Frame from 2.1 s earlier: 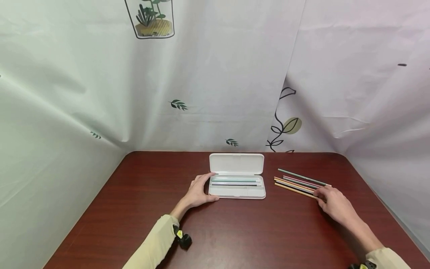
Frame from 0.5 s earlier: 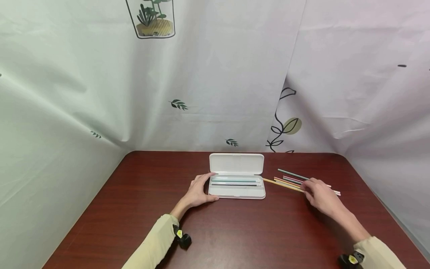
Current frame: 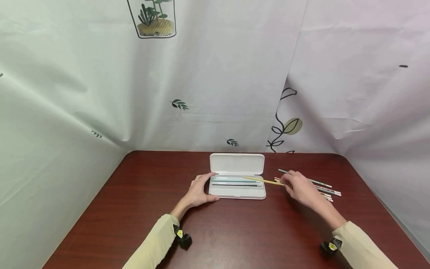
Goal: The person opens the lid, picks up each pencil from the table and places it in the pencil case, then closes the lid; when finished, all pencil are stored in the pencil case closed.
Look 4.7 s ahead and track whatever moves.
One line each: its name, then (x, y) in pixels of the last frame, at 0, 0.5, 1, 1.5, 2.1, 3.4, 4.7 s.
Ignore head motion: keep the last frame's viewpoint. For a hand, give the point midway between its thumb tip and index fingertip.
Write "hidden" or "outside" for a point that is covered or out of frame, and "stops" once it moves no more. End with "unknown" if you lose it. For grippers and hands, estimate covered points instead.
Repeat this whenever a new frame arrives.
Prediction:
yellow pencil: (268, 182) (253, 181) (244, 181) (239, 182) stops
right hand: (283, 187) (268, 185) (258, 183) (251, 182) (247, 183) (298, 192) (314, 199)

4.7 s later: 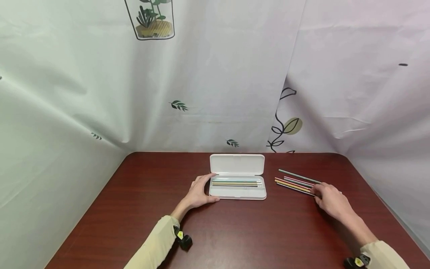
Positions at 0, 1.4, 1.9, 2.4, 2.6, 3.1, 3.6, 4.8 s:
dark blue pencil: (304, 191) (288, 185) (272, 182) (257, 180) (250, 181) (241, 180) (237, 180) (237, 180)
right hand: (315, 199) (301, 193) (284, 187) (268, 184) (262, 183) (251, 182) (245, 180) (293, 187)

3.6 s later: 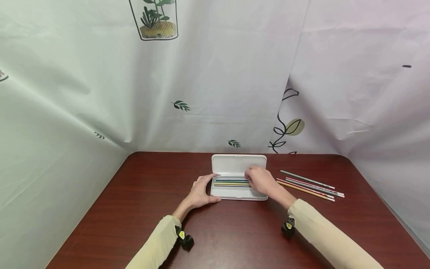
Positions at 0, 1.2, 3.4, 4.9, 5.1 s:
orange-yellow pencil: (306, 191) (306, 191) (304, 191) (283, 185) (276, 183)
right hand: (247, 180) (295, 188) (317, 199) (297, 191) (289, 189)

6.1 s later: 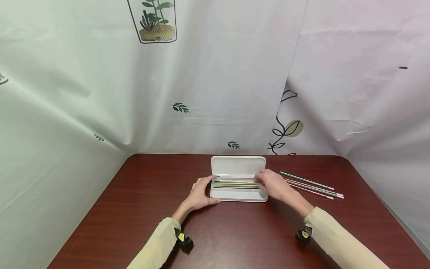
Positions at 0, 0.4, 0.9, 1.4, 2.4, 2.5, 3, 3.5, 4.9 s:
red and pink striped pencil: (305, 189) (305, 189) (305, 189) (305, 189) (305, 189) (305, 189) (305, 189) (303, 189) (296, 186)
right hand: (256, 186) (251, 187) (248, 188) (251, 186) (307, 195) (312, 197) (319, 199) (319, 198) (312, 196)

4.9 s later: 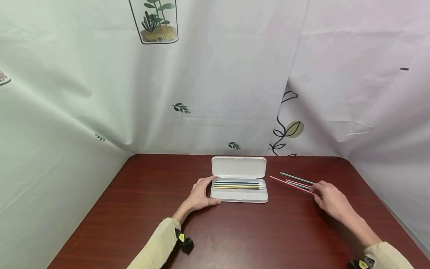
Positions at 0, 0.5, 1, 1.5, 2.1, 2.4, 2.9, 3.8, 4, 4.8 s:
red and pink striped pencil: (296, 187) (280, 185) (260, 184) (245, 185) (240, 187) stops
right hand: (313, 197) (298, 193) (277, 189) (262, 189) (255, 189) (253, 189) (261, 186) (327, 200) (332, 200) (333, 200)

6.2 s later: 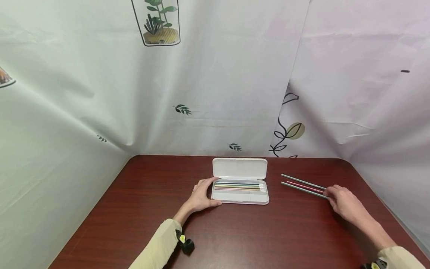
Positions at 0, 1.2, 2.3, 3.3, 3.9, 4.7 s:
teal striped pencil: (310, 191) (264, 183) (244, 185) (239, 186) stops
right hand: (328, 201) (282, 189) (258, 189) (254, 189) (268, 186) (322, 196)

